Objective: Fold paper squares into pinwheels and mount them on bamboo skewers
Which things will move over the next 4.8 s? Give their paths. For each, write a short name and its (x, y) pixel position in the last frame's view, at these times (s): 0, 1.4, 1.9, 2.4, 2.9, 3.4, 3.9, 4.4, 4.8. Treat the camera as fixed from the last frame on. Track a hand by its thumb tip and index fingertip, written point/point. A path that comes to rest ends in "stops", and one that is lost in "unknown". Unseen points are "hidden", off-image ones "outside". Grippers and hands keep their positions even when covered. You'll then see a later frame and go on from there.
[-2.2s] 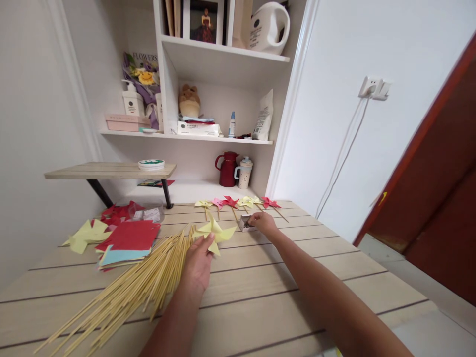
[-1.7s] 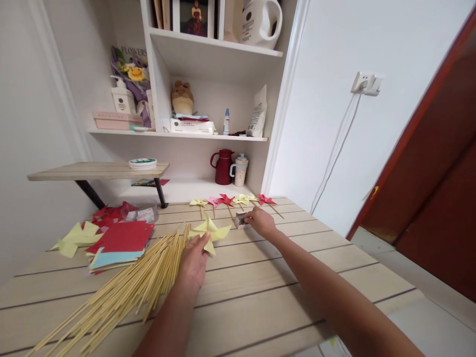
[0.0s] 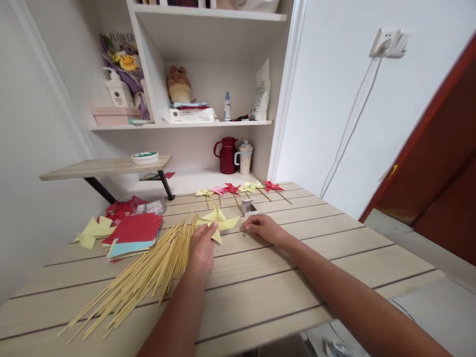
yellow paper pinwheel: (219, 222) (234, 223) (235, 222) (235, 221) (235, 221) (234, 222) (224, 219) stops
left hand: (219, 222)/(217, 221) (233, 228)/(232, 230) (236, 228)/(231, 224) (236, 228)/(229, 224) (235, 228)/(230, 225) (232, 227)/(230, 228) (222, 223)/(218, 225) stops
right hand: (245, 227)/(244, 230) (236, 227)/(237, 230) (237, 225)/(238, 229) (239, 224)/(240, 227) (238, 224)/(238, 228) (236, 224)/(240, 229) (247, 232)/(246, 232) (246, 237)/(246, 241) (246, 233)/(245, 237)

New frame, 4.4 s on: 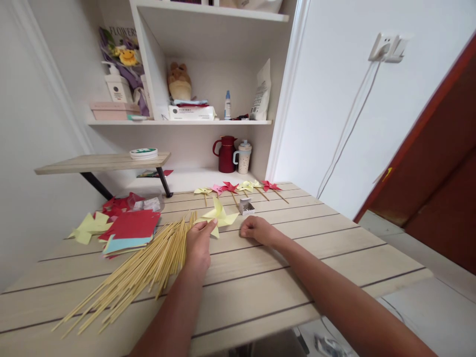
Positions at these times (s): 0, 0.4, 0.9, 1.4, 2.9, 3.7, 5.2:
yellow paper pinwheel: (219, 217) (220, 217) (219, 217) (221, 219) (220, 219) (221, 222) (236, 219)
left hand: (219, 220)/(215, 220) (219, 221)/(215, 220) (219, 221)/(215, 221) (220, 222)/(216, 222) (220, 222)/(216, 223) (219, 223)/(216, 224) (232, 226)/(230, 224)

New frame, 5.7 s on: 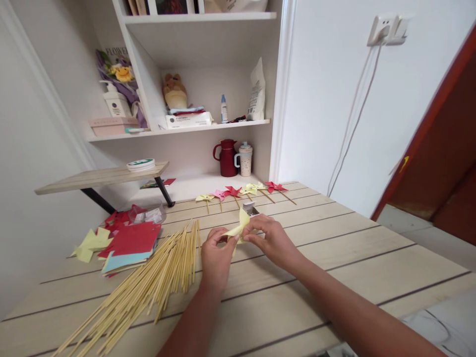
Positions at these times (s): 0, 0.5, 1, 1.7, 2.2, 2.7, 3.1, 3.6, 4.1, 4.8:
right hand: (244, 236)/(245, 240) (245, 235)/(246, 240) (243, 233)/(244, 238) (242, 231)/(247, 222) (243, 229)/(249, 216) (242, 229)/(240, 231) (242, 229)/(243, 232) stops

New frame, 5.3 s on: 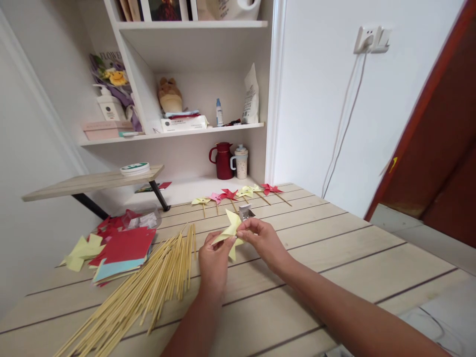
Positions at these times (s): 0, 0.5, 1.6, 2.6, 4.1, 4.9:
yellow paper pinwheel: (231, 231) (229, 232) (224, 233) (221, 229) (237, 225) (236, 226)
left hand: (235, 237)/(230, 231) (233, 237)/(230, 238) (222, 238)/(219, 239) (220, 235)/(216, 235) (230, 232)/(227, 229) (230, 229)/(228, 227)
right hand: (239, 233)/(240, 234) (234, 235)/(233, 239) (239, 239)/(238, 241) (233, 244)/(229, 237) (239, 225)/(247, 232) (239, 227)/(244, 233)

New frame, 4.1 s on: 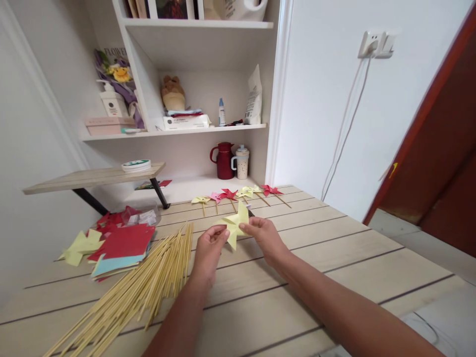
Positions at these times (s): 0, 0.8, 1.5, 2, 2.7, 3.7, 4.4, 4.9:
yellow paper pinwheel: (237, 224) (236, 225) (231, 230) (231, 228) (227, 228) (217, 227) (221, 228) (230, 228)
left hand: (230, 231)/(226, 228) (230, 228)/(228, 226) (230, 229)/(229, 230) (234, 231)/(230, 231) (227, 230)/(225, 232) (216, 228)/(217, 230) (219, 230)/(220, 229) (226, 232)/(226, 232)
right hand: (239, 225)/(246, 232) (239, 226)/(244, 232) (234, 231)/(243, 238) (234, 230)/(243, 237) (234, 230)/(235, 234) (229, 236)/(231, 230) (230, 236)/(230, 241) (231, 235)/(234, 240)

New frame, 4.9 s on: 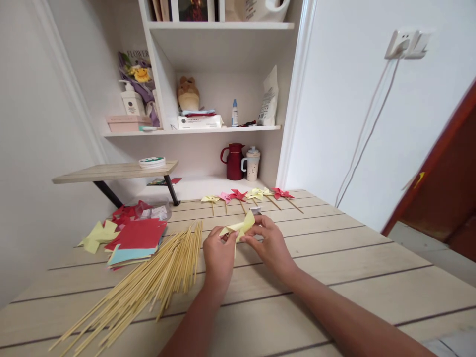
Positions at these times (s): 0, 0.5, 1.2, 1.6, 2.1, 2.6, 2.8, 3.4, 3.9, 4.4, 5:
yellow paper pinwheel: (242, 228) (243, 228) (234, 230) (234, 235) (244, 241) (246, 236) (247, 236) (245, 239) (244, 240) (239, 237) (230, 232)
left hand: (238, 232)/(237, 232) (238, 233)/(238, 233) (233, 226)/(231, 227) (234, 231)/(231, 232) (248, 238)/(245, 239) (240, 227)/(245, 230) (242, 231)/(242, 232) (244, 235)/(241, 236) (246, 237)/(241, 241) (237, 233)/(235, 235) (231, 229)/(227, 231)
right hand: (243, 235)/(246, 241) (242, 236)/(246, 241) (255, 222)/(255, 213) (247, 231)/(250, 209) (244, 237)/(245, 239) (249, 230)/(249, 232) (249, 230)/(251, 234) (246, 233)/(248, 235) (245, 234)/(247, 236) (249, 229)/(247, 218) (237, 246)/(233, 247)

